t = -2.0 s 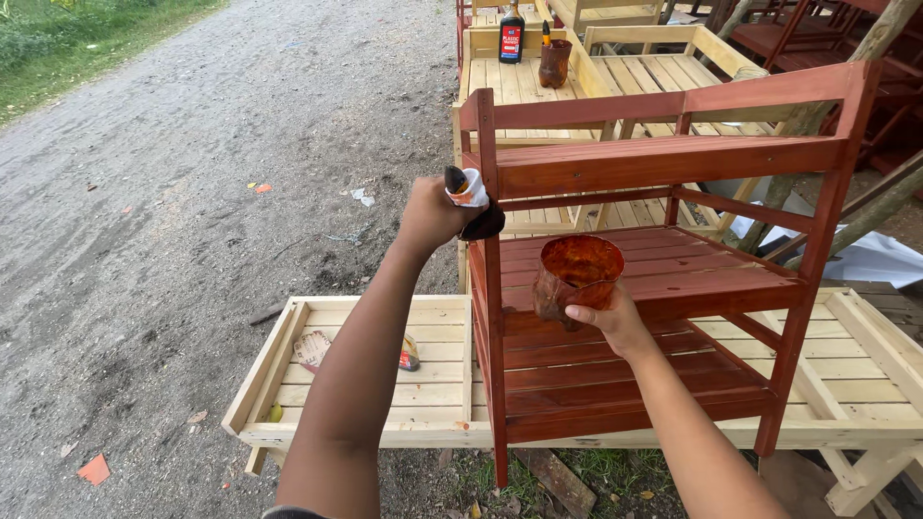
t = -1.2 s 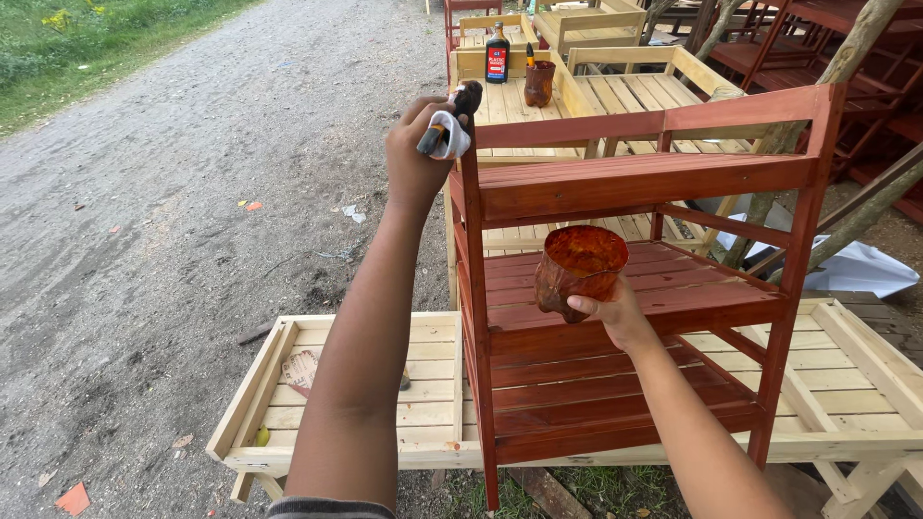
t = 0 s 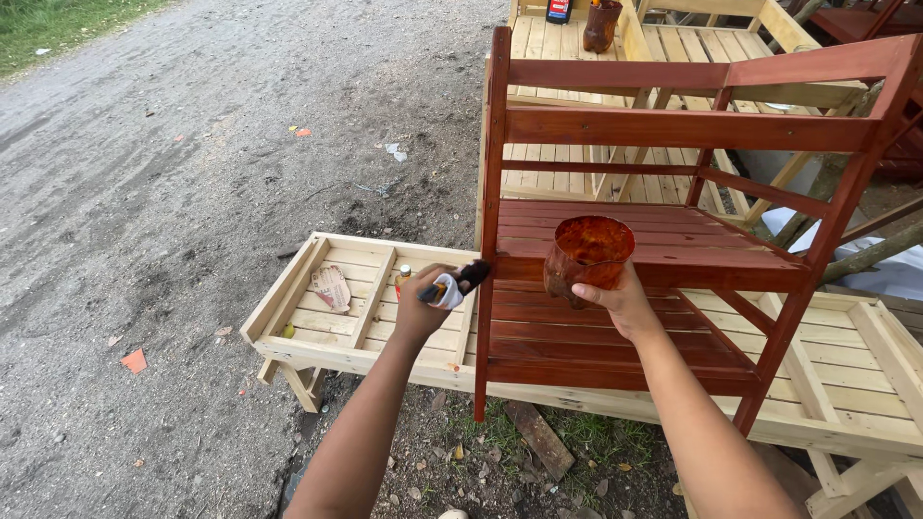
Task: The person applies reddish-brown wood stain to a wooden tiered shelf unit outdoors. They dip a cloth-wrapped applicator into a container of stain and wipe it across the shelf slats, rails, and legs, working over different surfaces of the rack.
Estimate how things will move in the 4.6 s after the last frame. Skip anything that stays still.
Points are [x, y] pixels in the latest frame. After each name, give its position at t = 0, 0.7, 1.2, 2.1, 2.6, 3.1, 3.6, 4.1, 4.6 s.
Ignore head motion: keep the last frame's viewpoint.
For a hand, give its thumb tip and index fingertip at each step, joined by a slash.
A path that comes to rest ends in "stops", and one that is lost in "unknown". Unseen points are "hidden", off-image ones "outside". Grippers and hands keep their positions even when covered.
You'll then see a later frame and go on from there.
paintbrush with white-wrapped handle: [453, 285] [460, 343] [525, 296] [590, 331] [634, 301] [609, 358] [618, 347] [659, 292] [596, 209]
cut plastic bottle stain container: [588, 258] [585, 277] [541, 318] [592, 355] [692, 349] [682, 378] [688, 369] [729, 347] [792, 307]
left hand: [467, 286]/[458, 277] [470, 344]/[465, 335] [511, 302]/[531, 285] [582, 336]/[597, 324] [640, 289]/[636, 288] [600, 352]/[602, 354] [621, 337]/[613, 340] [649, 284]/[648, 287] [602, 201]/[598, 201]
right hand: [577, 287]/[595, 239] [570, 307]/[594, 262] [519, 344]/[544, 291] [564, 372]/[597, 328] [668, 376]/[702, 329] [666, 407]/[690, 360] [671, 397]/[693, 350] [710, 373]/[736, 329] [769, 327]/[795, 297]

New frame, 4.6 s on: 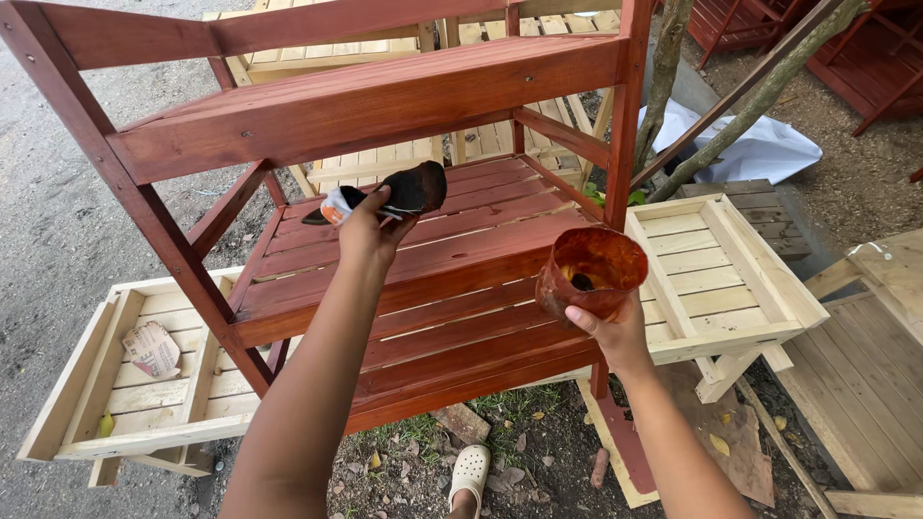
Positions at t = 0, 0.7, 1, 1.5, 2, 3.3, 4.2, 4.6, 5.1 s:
paintbrush with white-wrapped handle: [382, 199] [393, 160] [404, 162] [451, 168] [352, 199] hidden hidden hidden hidden
cut plastic bottle stain container: [591, 275] [612, 251] [609, 242] [603, 245] [582, 228] [592, 221] [616, 244] [575, 230] [585, 229]
left hand: [383, 190]/[385, 187] [397, 155]/[388, 156] [401, 153]/[390, 151] [443, 131]/[438, 133] [338, 153]/[325, 154] unknown
right hand: [570, 307]/[596, 259] [598, 282]/[623, 232] [593, 274]/[622, 224] [586, 277]/[614, 227] [561, 258]/[592, 211] [567, 254]/[618, 207] [587, 273]/[648, 233] [548, 267]/[601, 219] [557, 265]/[610, 214]

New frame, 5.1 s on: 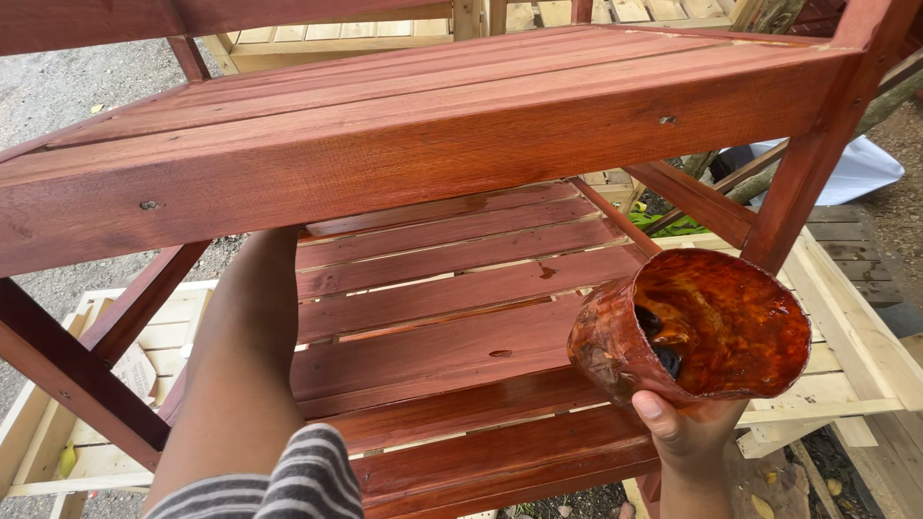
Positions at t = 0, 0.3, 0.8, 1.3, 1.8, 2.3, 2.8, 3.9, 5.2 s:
paintbrush with white-wrapped handle: hidden hidden [561, 187] [443, 200] [539, 188] [488, 191] [551, 176] [326, 220] [319, 231]
cut plastic bottle stain container: [689, 332] [723, 348] [764, 391] [804, 406] [774, 409] [772, 410] [778, 438] [688, 318] [562, 262]
right hand: [648, 389]/[725, 307] [674, 402]/[754, 323] [709, 434]/[797, 375] [752, 455]/[835, 382] [723, 455]/[781, 375] [722, 456]/[758, 388] [728, 475]/[776, 411] [634, 379]/[682, 292] [542, 310]/[572, 234]

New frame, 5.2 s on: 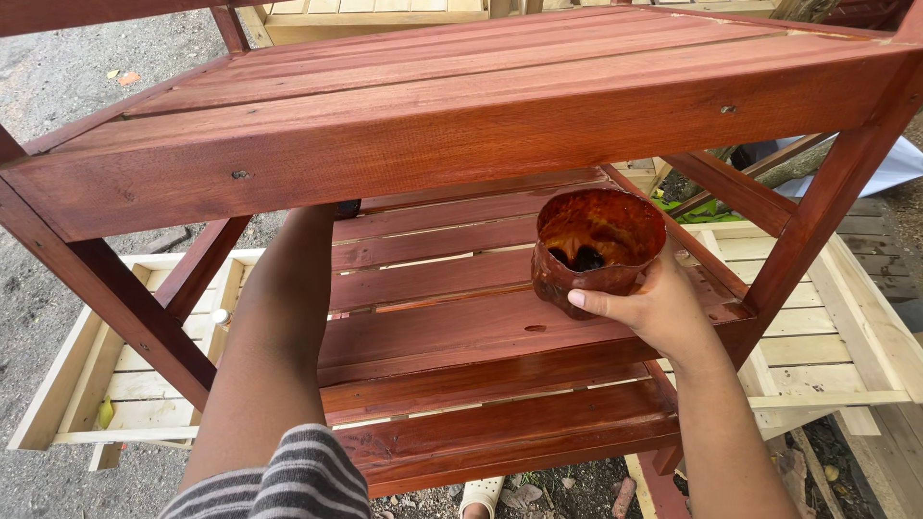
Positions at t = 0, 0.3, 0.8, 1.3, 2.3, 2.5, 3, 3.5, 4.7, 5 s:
cut plastic bottle stain container: [596, 251] [622, 255] [651, 255] [630, 247] [596, 251] [604, 243] [621, 255] [708, 281] [814, 335] [813, 362]
left hand: [353, 131]/[323, 102] [350, 138]/[322, 108] [437, 140]/[420, 109] [334, 123]/[309, 94] [368, 131]/[347, 108] [341, 140]/[321, 119] [371, 134]/[353, 114] [424, 130]/[409, 110] [486, 124]/[476, 109] [591, 121]/[583, 107]
right hand: [575, 297]/[606, 224] [596, 300]/[625, 232] [616, 305]/[641, 241] [600, 298]/[626, 228] [574, 302]/[597, 232] [577, 289]/[599, 224] [594, 298]/[625, 228] [669, 329]/[703, 258] [771, 390]/[811, 308] [768, 412]/[817, 331]

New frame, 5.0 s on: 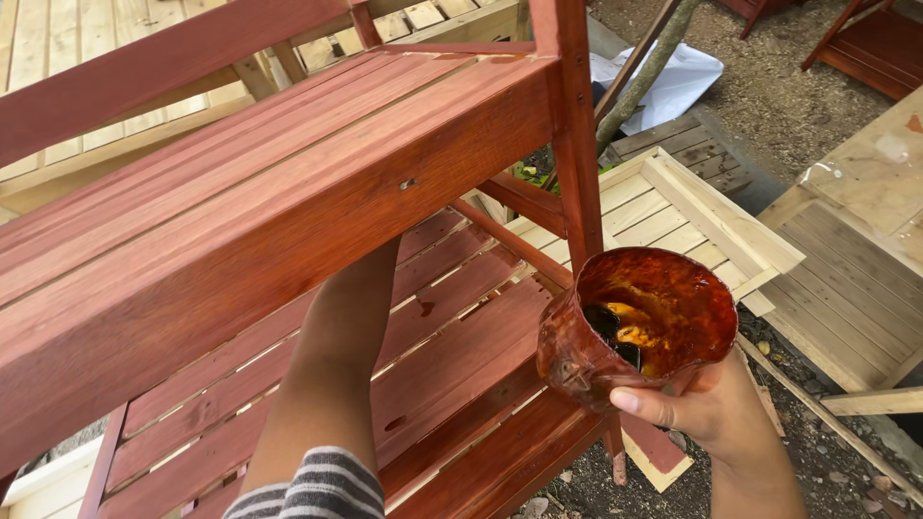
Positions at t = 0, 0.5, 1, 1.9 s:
cut plastic bottle stain container: [637, 326] [650, 329] [633, 335] [632, 361]
left hand: [408, 151]/[395, 140] [382, 161]/[372, 153] [411, 153]/[401, 146] [425, 180]/[417, 181]
right hand: [620, 394]/[633, 293] [633, 399]/[652, 291] [621, 403]/[625, 307] [628, 431]/[625, 338]

